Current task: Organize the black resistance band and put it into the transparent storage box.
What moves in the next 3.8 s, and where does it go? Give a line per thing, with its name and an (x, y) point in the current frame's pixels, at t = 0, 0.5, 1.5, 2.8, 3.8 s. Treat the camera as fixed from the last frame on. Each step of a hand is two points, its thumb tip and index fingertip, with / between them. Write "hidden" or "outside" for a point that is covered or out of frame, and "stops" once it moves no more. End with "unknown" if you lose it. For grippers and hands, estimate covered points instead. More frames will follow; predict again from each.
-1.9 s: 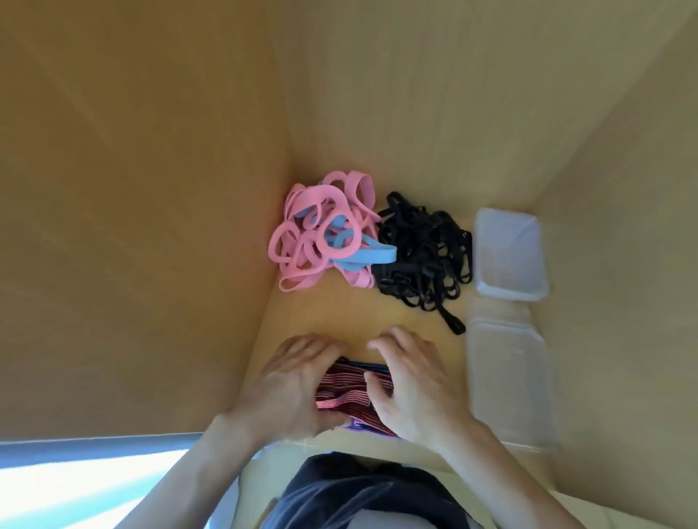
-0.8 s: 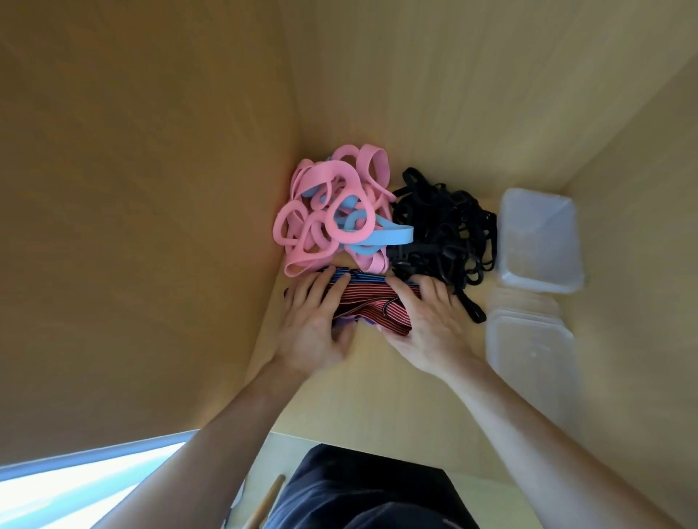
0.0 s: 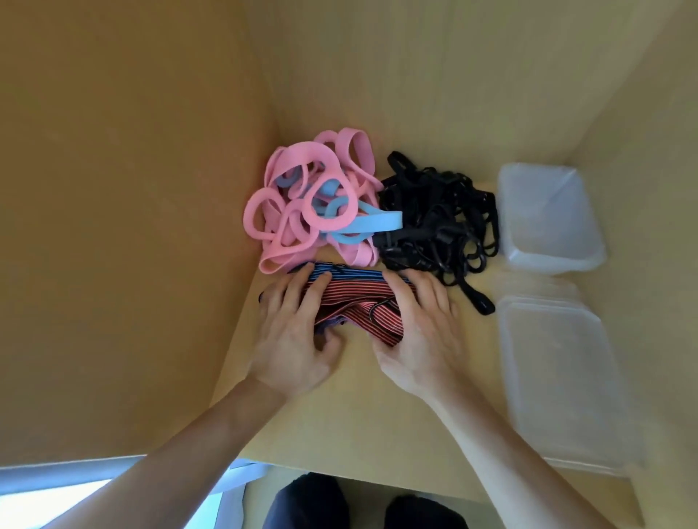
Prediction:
red and black striped resistance band: (360, 303) (360, 301) (348, 308) (349, 312) (339, 317)
bundle of blue, red and purple straps: (349, 292) (341, 314) (329, 321) (333, 324) (319, 333)
left hand: (329, 330)/(321, 274) (327, 333)/(324, 278) (311, 342)/(326, 287) (316, 331)/(318, 278) (307, 365)/(314, 297)
right hand: (372, 334)/(390, 272) (369, 329)/(386, 279) (361, 330)/(372, 281) (371, 320)/(387, 293) (349, 334)/(374, 291)

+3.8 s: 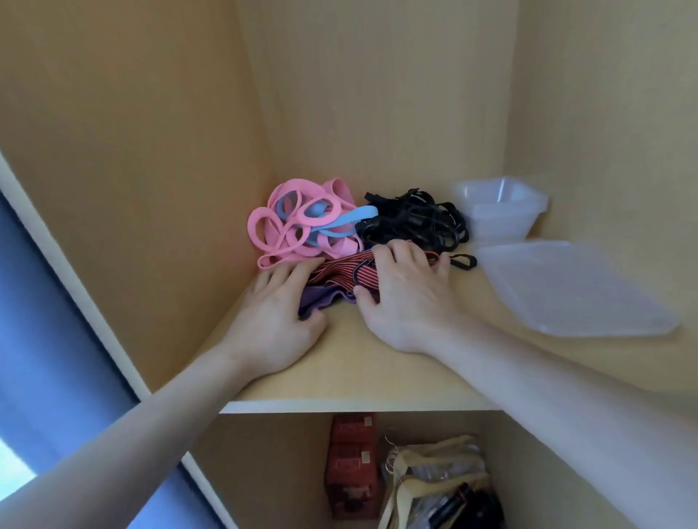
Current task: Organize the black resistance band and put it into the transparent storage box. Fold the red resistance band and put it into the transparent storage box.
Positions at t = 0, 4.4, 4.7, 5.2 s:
red and black striped resistance band: (345, 272) (378, 240) stops
bundle of blue, red and purple straps: (327, 292) (384, 228) stops
transparent plastic lids: (573, 288) (557, 302) (545, 283) (529, 258)
left hand: (316, 314)/(322, 257) (363, 246)/(332, 246) (356, 244)/(335, 243) (354, 241)/(328, 234)
right hand: (356, 286)/(374, 258) (471, 292)/(474, 254) (487, 284)/(473, 240) (473, 235)/(464, 225)

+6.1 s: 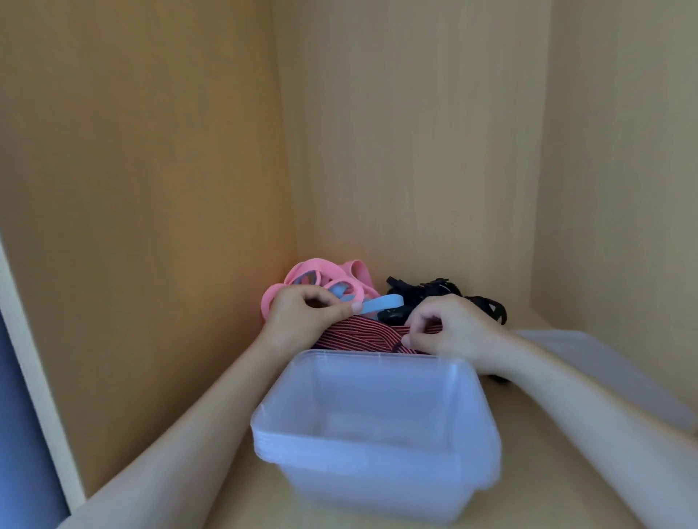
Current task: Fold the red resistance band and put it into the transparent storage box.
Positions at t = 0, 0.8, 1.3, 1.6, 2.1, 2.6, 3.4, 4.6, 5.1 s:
red and black striped resistance band: (369, 336) (412, 296) (399, 303) (394, 301) (384, 314) (383, 312) (387, 182) (380, 208) (410, 217)
left hand: (358, 306)/(344, 312) (354, 297)/(354, 311) (346, 329)/(348, 335) (329, 284)/(336, 289) (334, 270)/(342, 279) (339, 287)/(344, 267) (346, 287)/(347, 270) (379, 149)/(374, 161) (388, 161)/(398, 176)
right hand: (399, 340)/(415, 347) (467, 258)/(466, 271) (452, 273)/(454, 288) (460, 277)/(458, 284) (421, 304)/(412, 312) (409, 344)/(404, 322) (392, 158)/(381, 139) (421, 176)/(387, 167) (431, 127)/(422, 153)

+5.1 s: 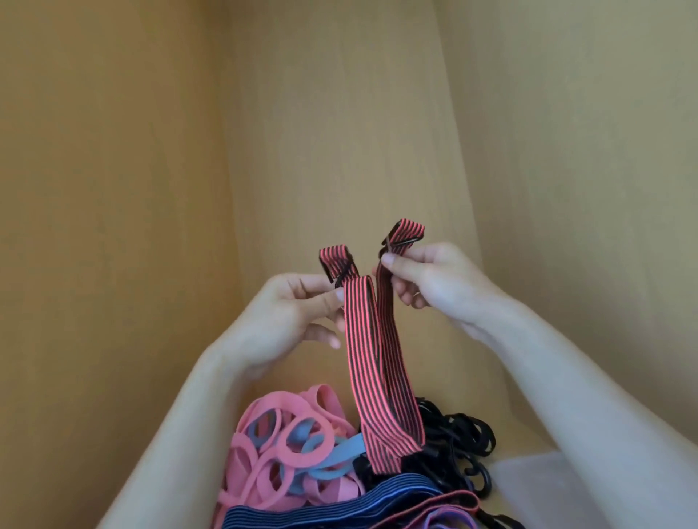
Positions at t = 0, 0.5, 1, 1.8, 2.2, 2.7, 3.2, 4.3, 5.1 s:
red and black striped resistance band: (376, 349) (359, 380) (351, 377) (365, 420) (363, 405) (359, 397) (344, 400) (343, 398) (327, 400)
left hand: (345, 294)/(357, 307) (313, 289)/(323, 303) (330, 285)/(344, 298) (353, 312)/(353, 316) (348, 299)/(363, 313) (349, 299)/(365, 312) (347, 301)/(354, 317) (355, 314)/(350, 330) (324, 298)/(342, 310)
right hand: (383, 257)/(378, 281) (387, 256)/(390, 285) (347, 275)/(358, 316) (343, 285)/(344, 290) (357, 282)/(361, 280) (379, 283)/(381, 277) (353, 288)/(353, 288) (360, 282)/(361, 266) (331, 327)/(340, 301)

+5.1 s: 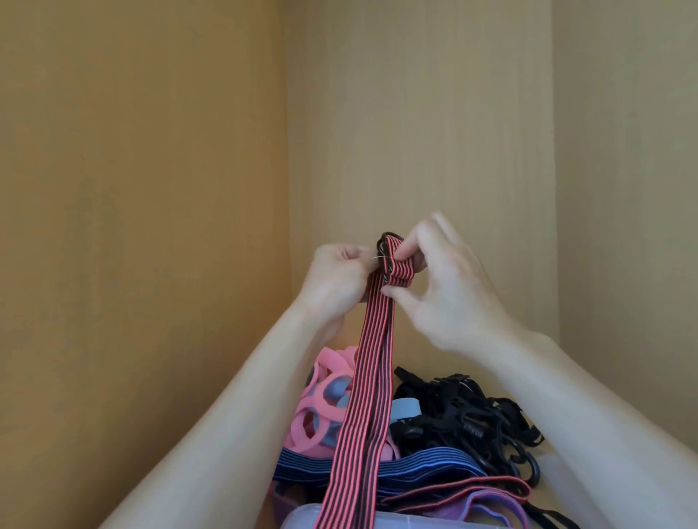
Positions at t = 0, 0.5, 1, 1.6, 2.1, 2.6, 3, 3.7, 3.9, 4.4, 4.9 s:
red and black striped resistance band: (373, 360) (361, 377) (405, 353) (393, 353) (398, 346) (429, 359) (418, 348) (417, 336) (422, 335) (423, 327) (409, 322)
left hand: (380, 255)/(397, 270) (383, 245)/(405, 256) (409, 279)/(408, 250) (405, 273)/(409, 258) (406, 266)/(418, 276) (414, 262)/(409, 250) (413, 288)/(405, 247) (412, 282)/(418, 267) (396, 260)/(419, 271) (403, 238)/(421, 259) (411, 280)/(410, 257)
right hand: (386, 286)/(402, 257) (378, 288)/(398, 259) (411, 285)/(405, 253) (416, 252)/(422, 242) (415, 252)/(420, 229) (412, 279)/(403, 253) (418, 262)/(405, 256) (412, 252)/(418, 224) (410, 264)/(413, 221) (414, 271)/(410, 231) (423, 269)/(410, 244)

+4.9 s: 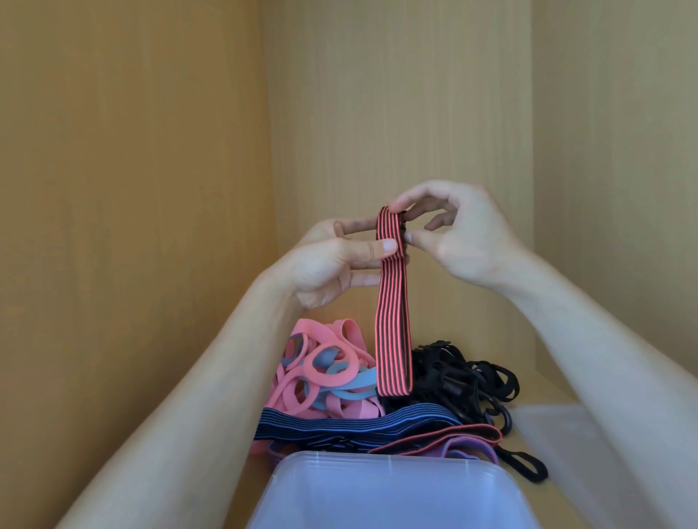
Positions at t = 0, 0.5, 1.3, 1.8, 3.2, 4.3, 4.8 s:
red and black striped resistance band: (393, 289) (386, 260) (387, 245) (382, 250) (399, 248) (375, 403) (352, 521)
left hand: (393, 249)/(393, 228) (394, 263)/(389, 226) (386, 261)/(397, 246) (393, 246)/(401, 235) (368, 263)/(380, 238) (321, 410)/(332, 385) (296, 522)/(315, 491)
right hand: (405, 239)/(391, 214) (402, 217)/(406, 192) unknown

